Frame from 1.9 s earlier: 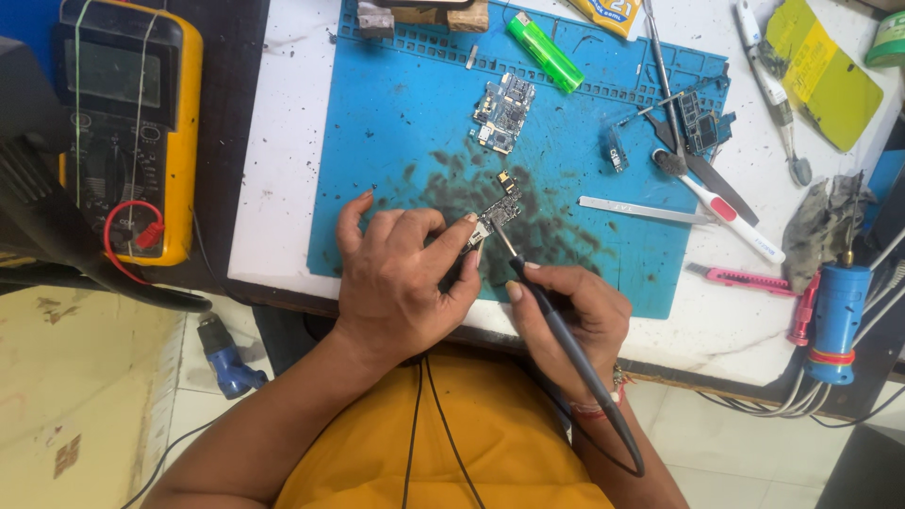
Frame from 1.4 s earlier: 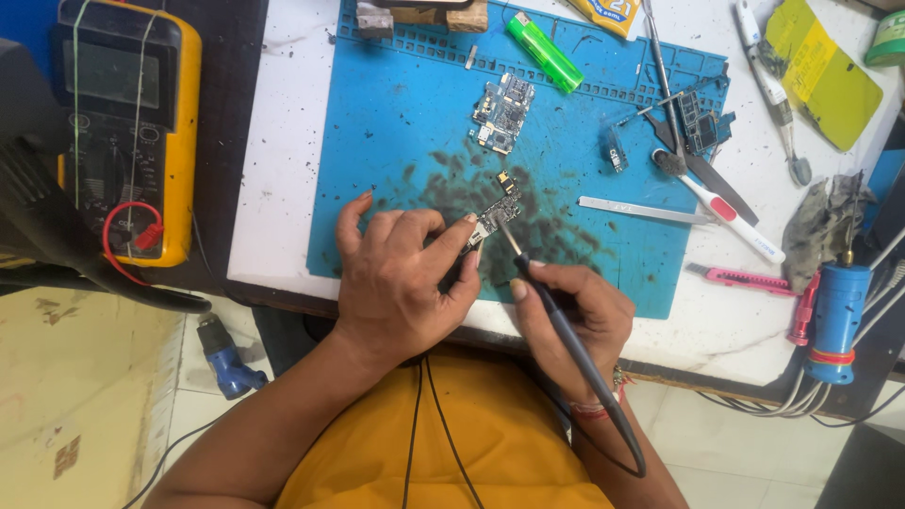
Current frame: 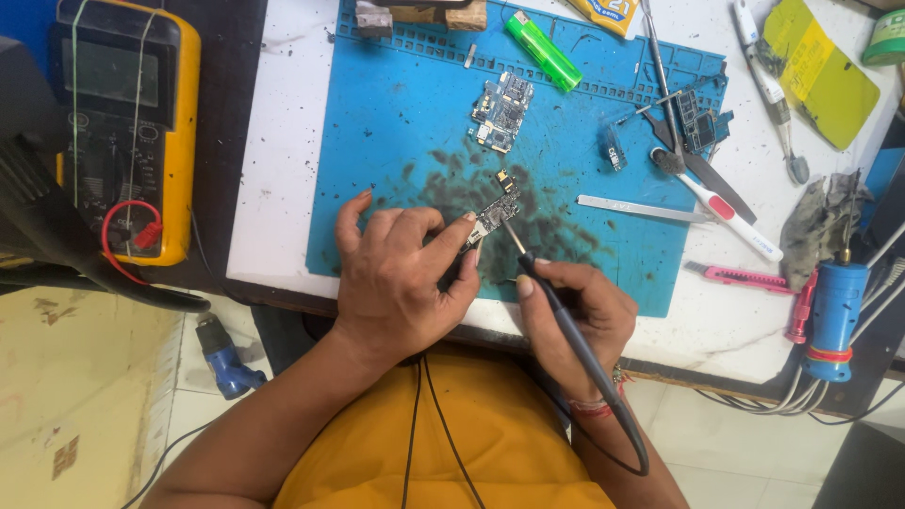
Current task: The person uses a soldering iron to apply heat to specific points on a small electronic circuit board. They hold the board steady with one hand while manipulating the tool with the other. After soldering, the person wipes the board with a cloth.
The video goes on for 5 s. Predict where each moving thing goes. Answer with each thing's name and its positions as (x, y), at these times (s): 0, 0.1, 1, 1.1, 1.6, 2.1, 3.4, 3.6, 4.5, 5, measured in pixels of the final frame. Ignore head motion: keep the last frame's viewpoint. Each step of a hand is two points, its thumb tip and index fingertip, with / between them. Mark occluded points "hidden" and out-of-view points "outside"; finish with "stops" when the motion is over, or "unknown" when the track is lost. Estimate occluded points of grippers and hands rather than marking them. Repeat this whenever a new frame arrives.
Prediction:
left hand: (473, 257)/(470, 218) (472, 258)/(469, 217) (474, 258)/(472, 211) (473, 258)/(473, 213) (460, 238)/(486, 198) (459, 235)/(469, 211) stops
right hand: (527, 279)/(540, 264) (522, 284)/(535, 269) (541, 281)/(554, 265) (545, 281)/(558, 266) (537, 288)/(547, 276) (531, 287)/(540, 278) (526, 286)/(535, 277) (526, 285)/(536, 275) (526, 285)/(535, 273) (547, 276)/(562, 254)

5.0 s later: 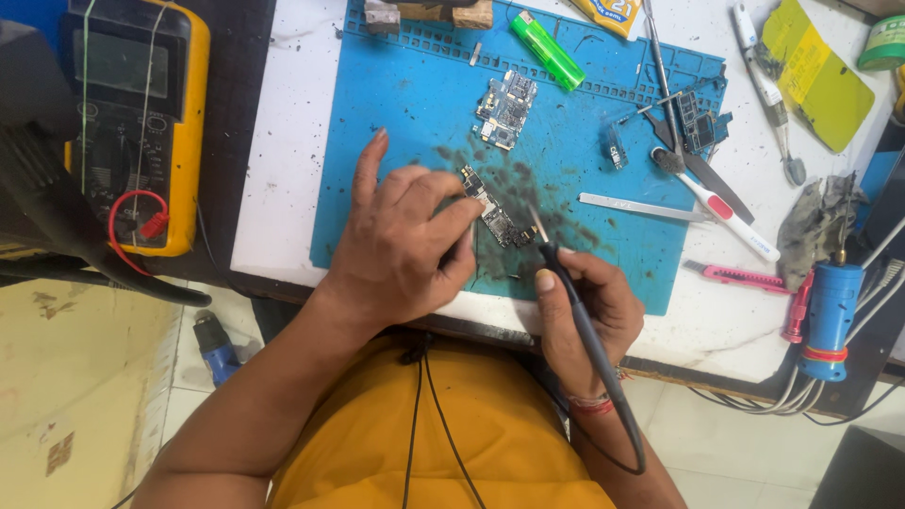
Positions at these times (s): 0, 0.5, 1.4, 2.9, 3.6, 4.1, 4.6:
left hand: (468, 236)/(475, 209) (497, 267)/(478, 196) stops
right hand: (548, 273)/(563, 252) (546, 278)/(557, 261) (532, 276)/(541, 264) stops

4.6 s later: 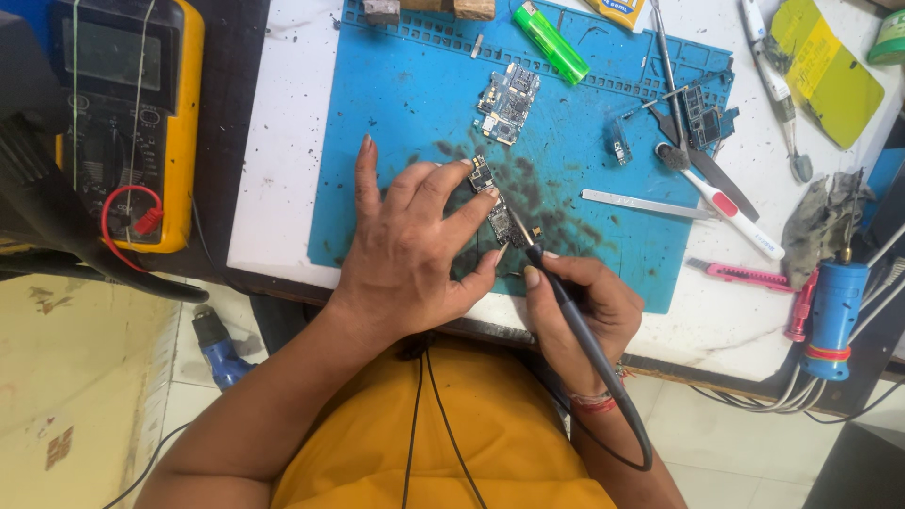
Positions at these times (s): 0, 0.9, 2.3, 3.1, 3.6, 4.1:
dark-handled soldering iron: (568, 307) (565, 303) (562, 302) (558, 312) (581, 284) (562, 304)
right hand: (535, 270)/(545, 259) (531, 269)/(544, 254) (528, 269)/(535, 248) (535, 269)/(547, 251) (555, 257)/(582, 221) (532, 282)/(562, 232)

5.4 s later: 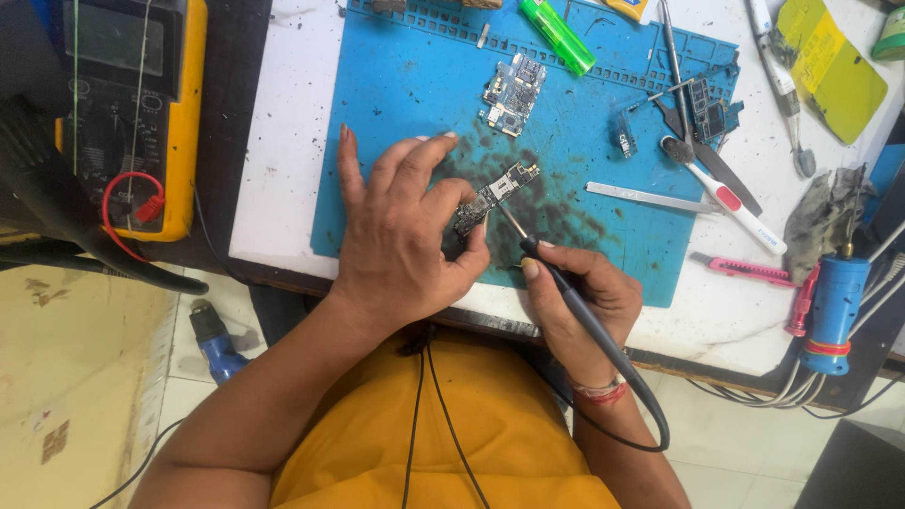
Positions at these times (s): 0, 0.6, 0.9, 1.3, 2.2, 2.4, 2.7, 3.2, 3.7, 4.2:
right hand: (532, 264)/(544, 248) (532, 265)/(540, 251) (529, 267)/(536, 252) (527, 270)/(533, 255) stops

